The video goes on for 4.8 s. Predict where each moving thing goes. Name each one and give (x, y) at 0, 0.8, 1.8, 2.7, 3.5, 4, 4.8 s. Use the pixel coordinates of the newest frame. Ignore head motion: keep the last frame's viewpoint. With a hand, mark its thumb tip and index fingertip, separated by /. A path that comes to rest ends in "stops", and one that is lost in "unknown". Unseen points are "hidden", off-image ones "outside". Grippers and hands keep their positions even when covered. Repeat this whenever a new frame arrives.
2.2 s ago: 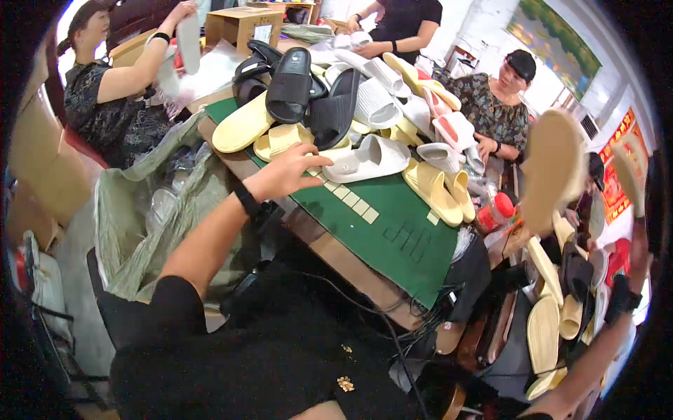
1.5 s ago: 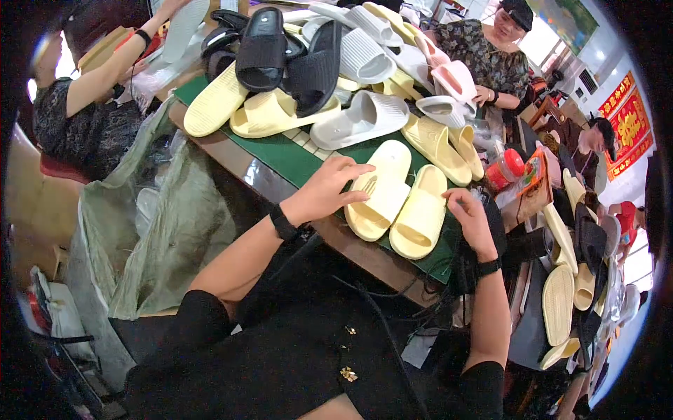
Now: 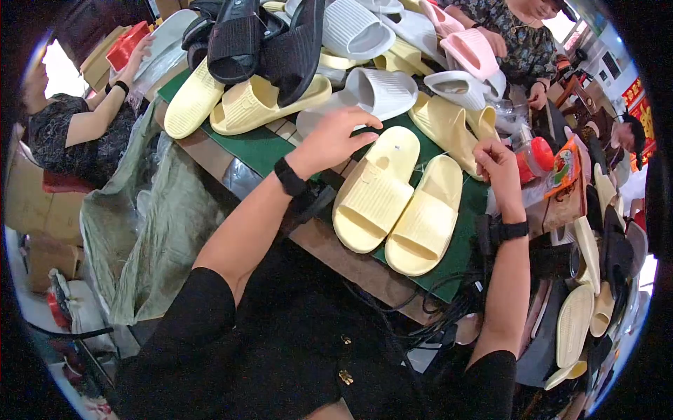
thin clear plastic tie: (461, 157) (418, 179) (421, 184) (421, 186) (405, 219) (410, 213) (414, 234)
left hand: (374, 138)/(377, 127) (348, 232)/(348, 214) (409, 279)/(428, 271) (410, 245)/(413, 239) (390, 215)/(398, 205) (385, 203)/(401, 195) (399, 238)/(400, 230)
right hand: (477, 151)/(477, 153) (442, 183)/(445, 187) (430, 190)/(429, 191) (449, 172)/(444, 163) (412, 226)/(408, 221) (421, 225)/(417, 222) (439, 220)/(438, 219)

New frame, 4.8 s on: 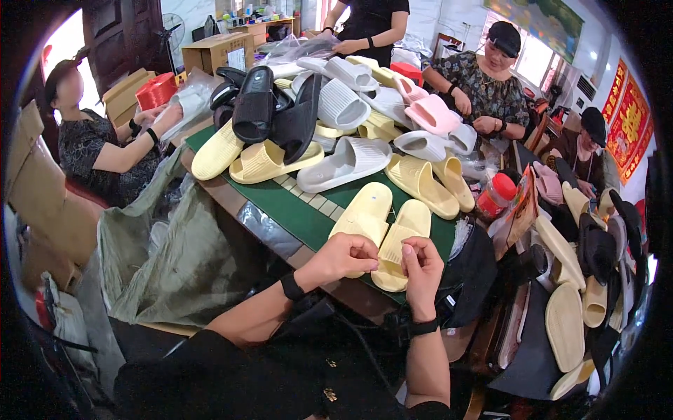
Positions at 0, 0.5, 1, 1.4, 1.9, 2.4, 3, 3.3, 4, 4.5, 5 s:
thin clear plastic tie: (387, 259) (384, 256) (376, 260) (375, 259) (376, 259) (373, 258) (376, 259) (374, 260) (373, 259) (368, 257) (367, 259)
left hand: (375, 263)/(376, 258) (370, 251)/(371, 250) (372, 263)/(372, 259) (372, 263)/(370, 258) (372, 262)/(370, 256) (371, 262)/(370, 255) (368, 263)/(367, 259) stops
right hand: (406, 245)/(405, 245) (399, 247)/(399, 245) (380, 258)/(383, 255) (379, 259)/(383, 256) (377, 259)/(380, 256) (376, 260)/(380, 257) (386, 254)/(390, 253) (383, 255)/(388, 255) (380, 256)/(383, 252) (372, 261)/(374, 256) (370, 262)/(373, 259)

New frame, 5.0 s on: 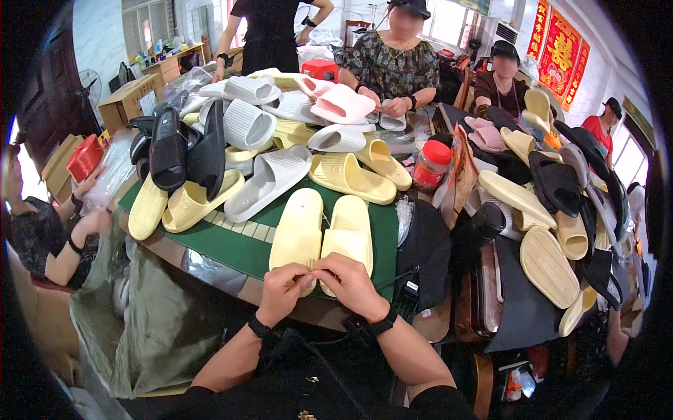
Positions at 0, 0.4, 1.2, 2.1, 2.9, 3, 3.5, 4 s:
thin clear plastic tie: (312, 272) (310, 272) (316, 276) (327, 290) (328, 297) (328, 296) (330, 295) (315, 304)
left hand: (312, 276)/(309, 273) (311, 276)/(308, 273) (314, 278)/(311, 275) (317, 294)/(316, 288) (322, 311)/(326, 296) (322, 311)/(325, 296) (320, 300)/(319, 293) (293, 273)/(301, 276)
right hand: (316, 274)/(318, 270) (315, 274)/(318, 269) (318, 277)/(319, 271) (329, 290)/(332, 284) (326, 300)/(328, 289) (324, 304)/(324, 292) (336, 303)/(338, 291) (323, 323)/(318, 308)

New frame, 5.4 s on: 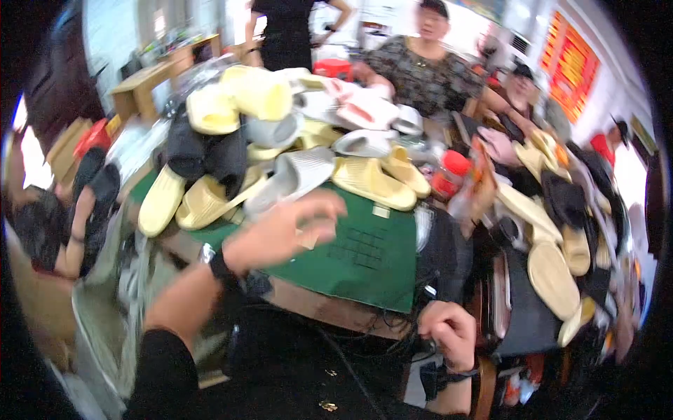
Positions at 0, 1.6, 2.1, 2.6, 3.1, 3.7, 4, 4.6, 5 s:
black slipper: hidden hidden (638, 122) (408, 117) (299, 212) (314, 241) (315, 240) (313, 241) (304, 242)
black slipper: hidden hidden (644, 156) (495, 121) (351, 259) stops
thin clear plastic tie: hidden hidden hidden hidden hidden hidden (428, 187) (397, 217) (378, 227)
left hand: (322, 226)/(328, 209) (289, 262)/(290, 261) (294, 261)/(295, 259) (254, 246)/(253, 223) (284, 232)/(274, 207) (325, 242)/(313, 228) (326, 239)/(316, 223) (320, 240)/(312, 218) (265, 249)/(261, 236)
right hand: (432, 329)/(428, 329) (618, 188)/(618, 182) unknown

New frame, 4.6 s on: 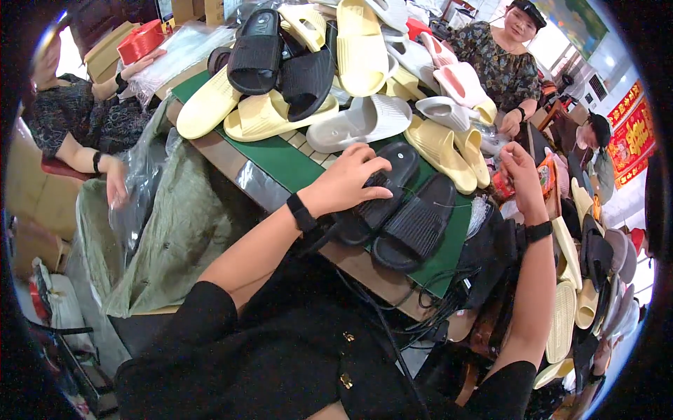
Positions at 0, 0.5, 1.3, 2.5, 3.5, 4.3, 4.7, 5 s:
thin clear plastic tie: (463, 202) (440, 203) (416, 187) (398, 173) (392, 190) (382, 234) (368, 240) (375, 243)
left hand: (387, 195)/(386, 170) (327, 185)/(327, 171) (328, 200)/(329, 186) unknown
right hand: (502, 149)/(501, 155) (479, 164)/(482, 169) (434, 183)/(436, 185) (428, 171)/(419, 168) (401, 189)/(402, 189) (417, 197)/(414, 183) stops

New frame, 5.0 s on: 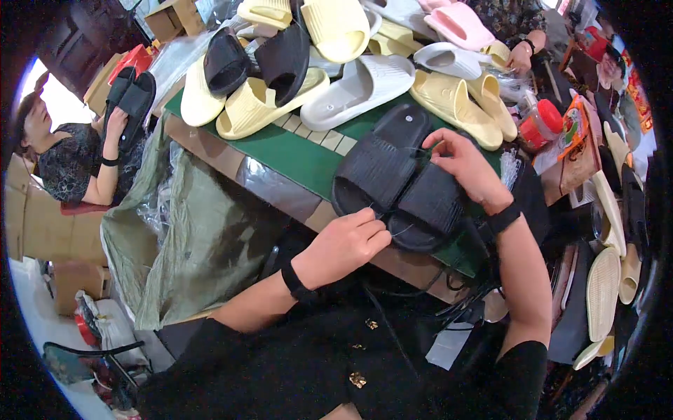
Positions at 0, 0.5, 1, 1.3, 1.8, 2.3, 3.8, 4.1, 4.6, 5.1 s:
thin clear plastic tie: (392, 223) (381, 215) (393, 215) (396, 210) (400, 209) (401, 213) (390, 218) (388, 214) (405, 211) (408, 211)
left hand: (374, 247)/(379, 240) (375, 226)/(365, 222) (380, 204)/(378, 202) (389, 214)/(389, 205) (394, 212)/(393, 205) (393, 213)/(392, 208) (386, 216)/(385, 212) (384, 214)/(383, 209) (395, 214)/(395, 209) (397, 213)/(396, 209)
right hand: (434, 162)/(428, 150) (393, 237)/(388, 216) (411, 222)/(405, 216) (402, 215)/(401, 208) (409, 213)/(407, 205) (408, 213)/(412, 214) (392, 219)/(400, 219) (390, 218)/(397, 218) (415, 209)/(418, 210) (416, 209)/(420, 211)

